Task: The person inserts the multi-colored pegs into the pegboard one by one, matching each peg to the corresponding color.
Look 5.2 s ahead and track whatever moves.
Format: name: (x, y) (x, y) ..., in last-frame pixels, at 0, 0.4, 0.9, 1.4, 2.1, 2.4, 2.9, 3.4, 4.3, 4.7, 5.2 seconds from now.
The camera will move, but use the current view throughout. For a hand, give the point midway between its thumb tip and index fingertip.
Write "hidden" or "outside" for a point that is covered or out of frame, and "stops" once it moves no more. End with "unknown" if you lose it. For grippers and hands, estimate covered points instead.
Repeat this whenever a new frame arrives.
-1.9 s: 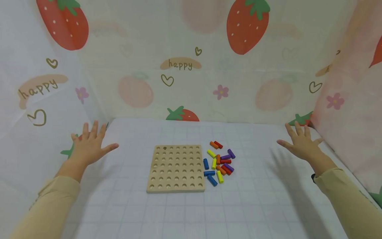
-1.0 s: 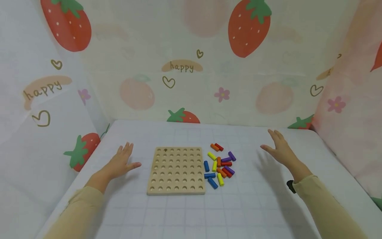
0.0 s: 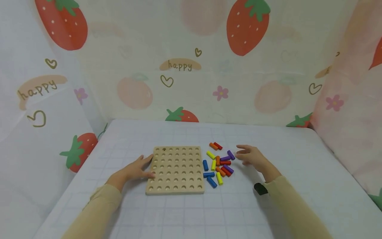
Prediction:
purple peg: (231, 155) (231, 155) (230, 154) (229, 154) (231, 150) (229, 146) (221, 143) (212, 142) (204, 142) (200, 144) (198, 145)
right hand: (230, 149) (227, 153) (227, 155) (228, 155) (228, 151) (226, 148) (221, 141) (212, 140) (203, 137) (200, 136) (197, 139)

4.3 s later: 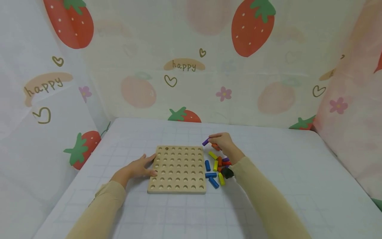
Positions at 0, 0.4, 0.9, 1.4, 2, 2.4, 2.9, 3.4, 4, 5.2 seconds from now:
purple peg: (206, 142) (202, 144) (201, 145) stops
purple peg: (226, 159) (226, 159) (226, 159) (226, 159) (226, 159) (226, 159) (226, 159) (226, 159) (228, 159) (226, 149)
right hand: (206, 138) (202, 136) (200, 139) (198, 142) (208, 136) (218, 138) (224, 148) (225, 154) (225, 155) (224, 145)

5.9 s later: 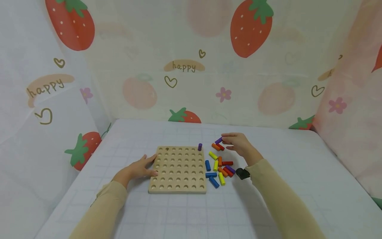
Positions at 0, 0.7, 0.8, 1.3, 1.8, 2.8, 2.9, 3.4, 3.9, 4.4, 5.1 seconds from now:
purple peg: (219, 140) (211, 138) (210, 138) (205, 138) (198, 141) (194, 146) stops
right hand: (218, 135) (211, 134) (209, 134) (205, 133) (196, 135) (193, 139) (193, 139) (192, 141) (202, 136) (216, 139) (223, 154)

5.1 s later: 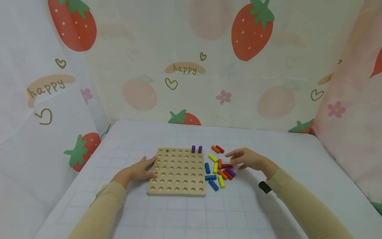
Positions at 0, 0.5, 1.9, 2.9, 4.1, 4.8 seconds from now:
purple peg: (230, 172) (230, 172) (233, 169) (231, 154) (204, 142) (198, 141)
right hand: (223, 156) (224, 167) (227, 167) (223, 152) (203, 138) (198, 137)

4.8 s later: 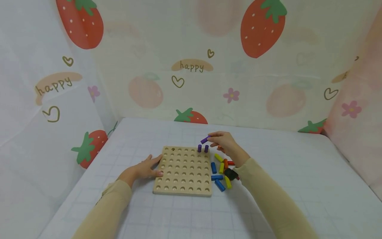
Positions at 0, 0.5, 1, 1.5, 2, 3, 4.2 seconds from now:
purple peg: (205, 140) (202, 141) (197, 141) (194, 145) stops
right hand: (204, 136) (202, 137) (196, 137) (193, 140) (192, 142) (202, 136) (219, 147)

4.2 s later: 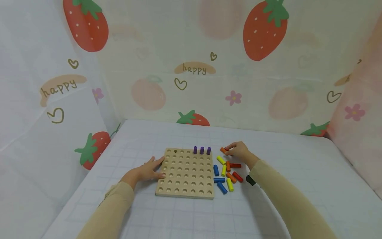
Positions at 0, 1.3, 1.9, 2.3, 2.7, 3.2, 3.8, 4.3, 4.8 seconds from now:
orange peg: (224, 151) (224, 148) (226, 145) (224, 146) (221, 150) (217, 154) (212, 156) stops
right hand: (221, 150) (222, 150) (224, 147) (223, 146) (220, 148) (216, 151) (212, 152) (210, 151) (208, 150)

